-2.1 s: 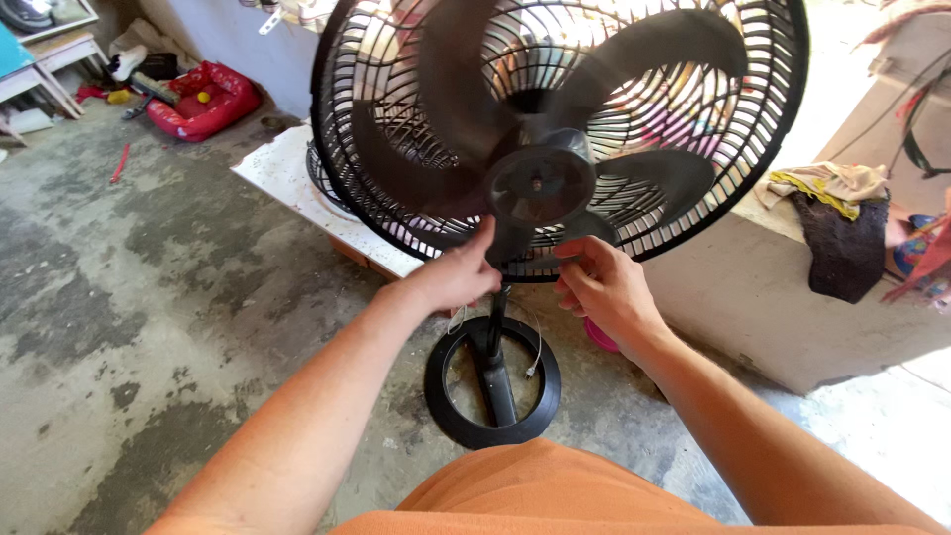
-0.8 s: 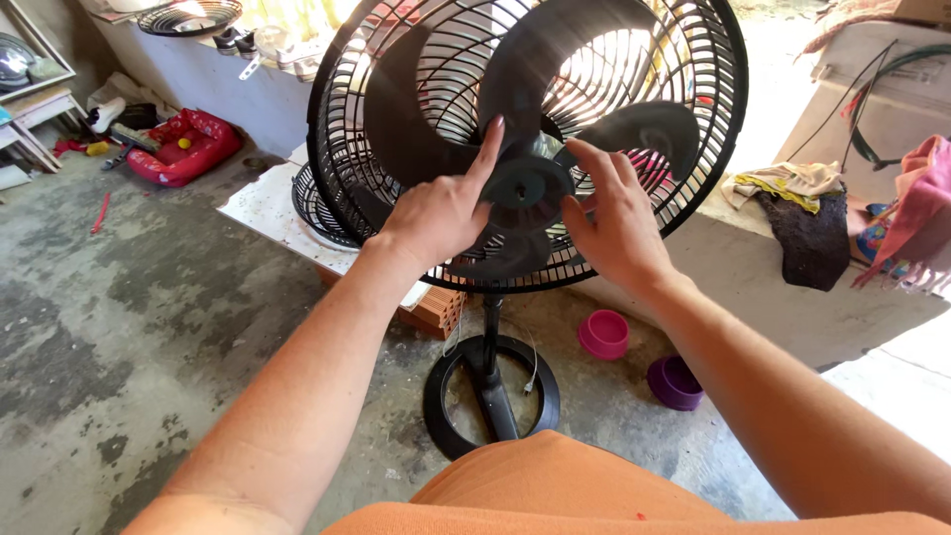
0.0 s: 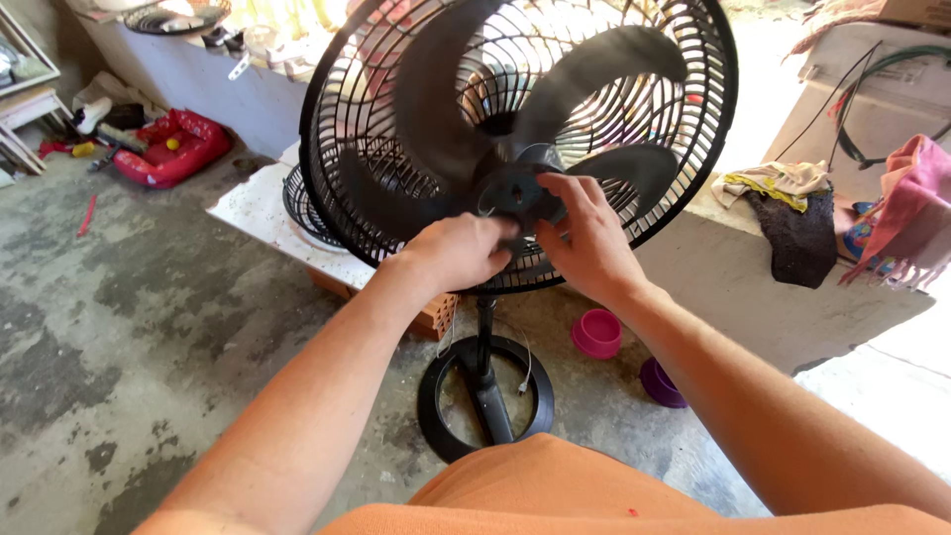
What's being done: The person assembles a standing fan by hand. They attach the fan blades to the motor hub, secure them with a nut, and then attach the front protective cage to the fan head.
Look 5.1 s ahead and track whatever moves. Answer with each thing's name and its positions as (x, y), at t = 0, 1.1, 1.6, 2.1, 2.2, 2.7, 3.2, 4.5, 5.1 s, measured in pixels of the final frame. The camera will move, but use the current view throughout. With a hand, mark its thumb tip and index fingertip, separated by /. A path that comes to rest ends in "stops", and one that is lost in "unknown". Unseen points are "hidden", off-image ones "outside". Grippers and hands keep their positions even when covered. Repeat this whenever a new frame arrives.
left hand: (498, 260)/(508, 234) (500, 296)/(500, 260) (482, 220)/(456, 139) (470, 292)/(464, 224) (477, 260)/(478, 201) (450, 286)/(431, 211) (475, 225)/(448, 136) (484, 199)/(463, 157) (479, 195)/(461, 153)
right hand: (544, 229)/(544, 178) (519, 209)/(511, 161) (546, 225)/(547, 190) (535, 228)/(526, 214) (536, 228)/(529, 207) (542, 226)/(537, 202) (547, 224)/(543, 195) (550, 196)/(567, 168) (547, 194)/(561, 170)

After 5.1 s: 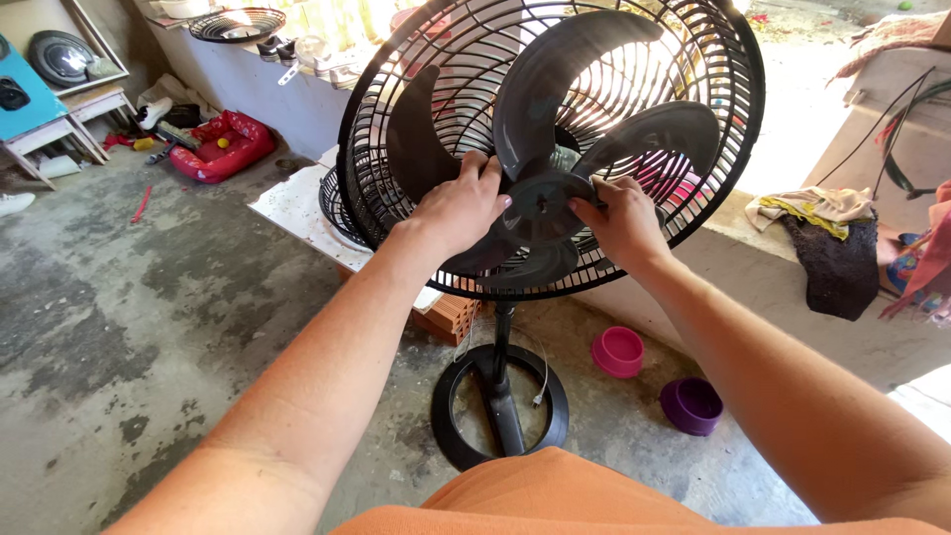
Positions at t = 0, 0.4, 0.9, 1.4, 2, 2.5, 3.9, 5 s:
left hand: (506, 198)/(491, 157) (502, 221)/(484, 199) (503, 223)/(489, 193) (507, 207)/(494, 179) (495, 199)/(471, 157) (520, 215)/(492, 181) (518, 215)/(494, 187) (520, 210)/(489, 211)
right hand: (573, 202)/(588, 178) (574, 197)/(588, 158) (578, 201)/(590, 159) (577, 207)/(589, 190) (564, 227)/(581, 221) (543, 207)/(536, 228) (552, 205)/(546, 221) (541, 216)/(544, 233)

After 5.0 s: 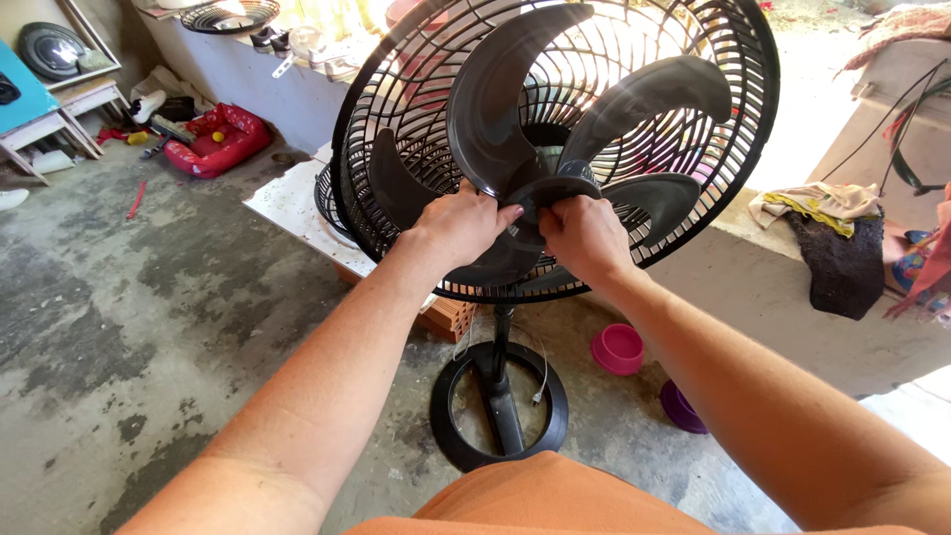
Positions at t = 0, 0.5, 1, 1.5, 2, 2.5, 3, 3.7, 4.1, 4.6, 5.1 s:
left hand: (520, 209)/(488, 209) (550, 198)/(553, 150) (499, 234)/(507, 154) (510, 220)/(483, 180) (503, 238)/(486, 187) (516, 231)/(506, 159) (529, 217)/(527, 139) (539, 200)/(565, 137) (548, 206)/(563, 122) (578, 223)/(610, 169) (596, 249)/(622, 237)
right hand: (542, 215)/(545, 232) (595, 189)/(624, 164) (578, 194)/(602, 152) (574, 190)/(570, 147) (583, 208)/(609, 174) (586, 221)/(605, 200) (563, 251)/(565, 255) (581, 210)/(598, 225) (580, 220)/(584, 241) (590, 241)/(590, 258) (650, 226)/(642, 250)

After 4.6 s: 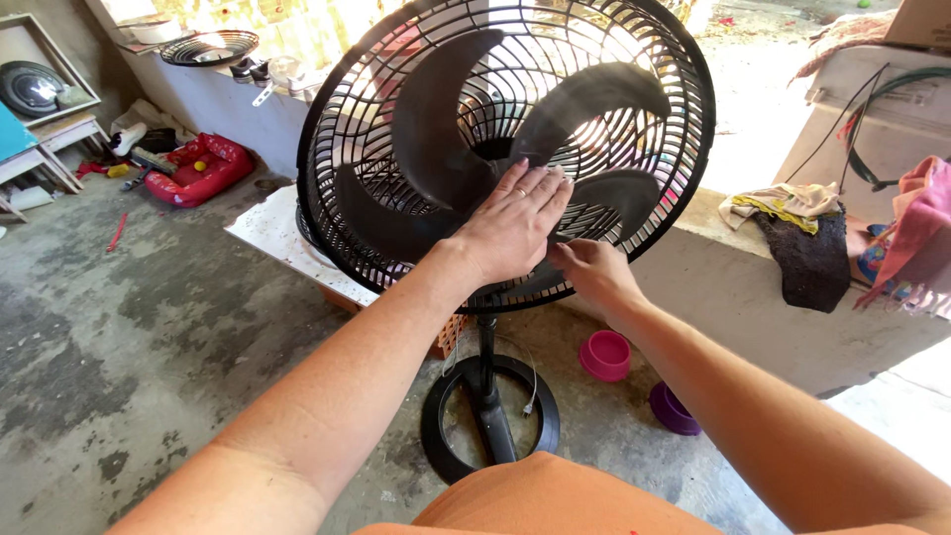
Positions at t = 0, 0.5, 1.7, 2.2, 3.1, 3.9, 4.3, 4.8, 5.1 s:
black fan blade propeller: (517, 201) (512, 215) (515, 212) (512, 207) (513, 216) (505, 219) (508, 209) stops
left hand: (539, 230)/(565, 178) (556, 253)/(580, 241) (546, 246)/(563, 228) (529, 237)/(548, 211) (494, 229)/(505, 173) (467, 245)/(451, 197) (444, 272)/(438, 220) (251, 306)/(243, 270) (152, 296)/(147, 259)
right hand: (554, 247)/(557, 263) (605, 229)/(601, 252) (542, 281)/(546, 278) (581, 232)/(587, 218) (566, 233)/(584, 195) (537, 223)/(549, 192) (474, 266)/(477, 245) (283, 303)/(289, 290) (191, 284)/(202, 279)

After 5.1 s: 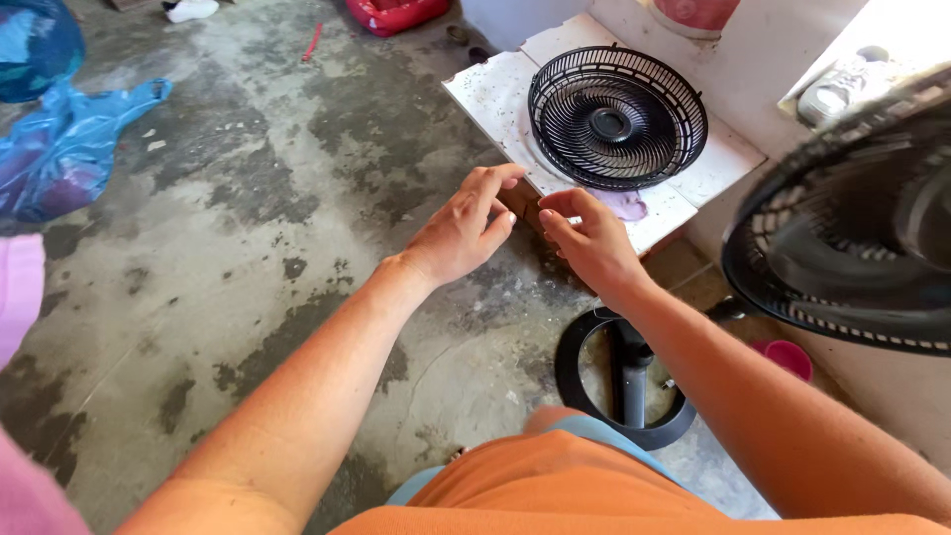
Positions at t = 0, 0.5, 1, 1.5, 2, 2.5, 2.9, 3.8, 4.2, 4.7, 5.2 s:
black front fan grille: (612, 122) (612, 122) (612, 122) (612, 122) (606, 59) (614, 38) (617, 86) (610, 105) stops
small black blade nut: hidden hidden hidden hidden hidden hidden (521, 73) outside (651, 14) (900, 268) outside
left hand: (509, 217)/(520, 172) (464, 82)/(479, 47) (478, 32)/(498, 13) (515, 54)/(526, 54) (541, 81)/(545, 97) (588, 95)/(587, 103) (522, 75)/(524, 73) outside (632, 38)/outside (854, 278)/outside outside
right hand: (543, 213)/(542, 205) (494, 74)/(496, 71) (514, 36)/(528, 29) (537, 79)/(546, 81) (523, 86)/(535, 87) (546, 44)/(556, 42) (524, 104)/(538, 104) outside outside/(657, 27) (894, 257)/(919, 262) outside

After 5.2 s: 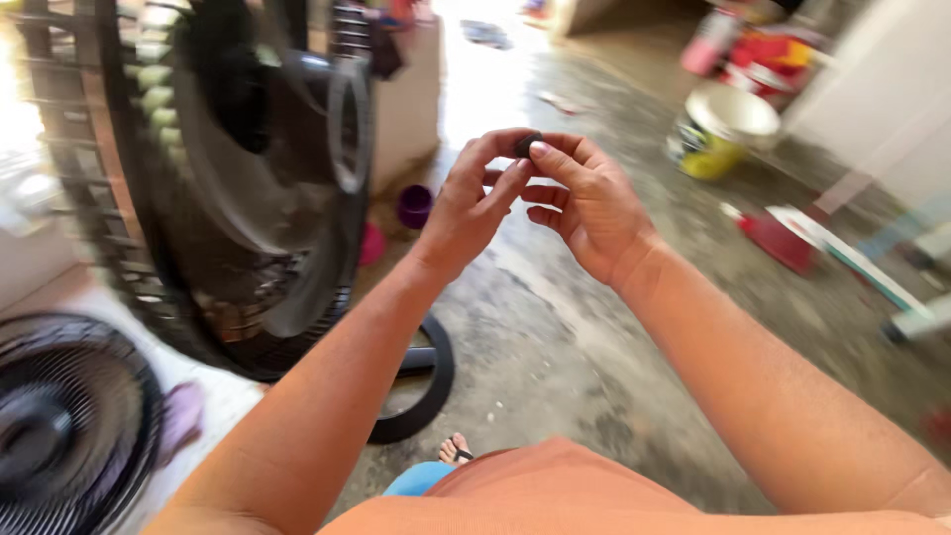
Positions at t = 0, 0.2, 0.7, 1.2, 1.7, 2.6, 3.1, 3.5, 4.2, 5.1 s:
black fan blade propeller: (305, 119) (305, 119) (305, 119) (305, 119) (305, 119) (390, 120) (353, 133) (355, 130) (337, 133) (345, 138)
small black blade nut: (526, 144) (461, 119) (399, 115) (454, 104) (517, 50) (404, 136) hidden hidden (344, 161) (345, 153)
left hand: (525, 168)/(530, 139) (466, 133)/(462, 108) (420, 141)/(392, 120) (465, 153)/(426, 136) (554, 57)/(508, 40) (416, 132)/(362, 96) (384, 147)/(346, 120) (373, 134)/(324, 105) (369, 151)/(322, 159) (368, 138)/(316, 146)
right hand: (542, 146)/(536, 140) (477, 115)/(470, 112) (412, 105)/(399, 104) (467, 93)/(438, 94) (504, 48)/(492, 60) (409, 142)/(407, 130) (384, 138)/(390, 125) (371, 144)/(376, 153) (344, 150)/(347, 161) (348, 134)/(349, 164)

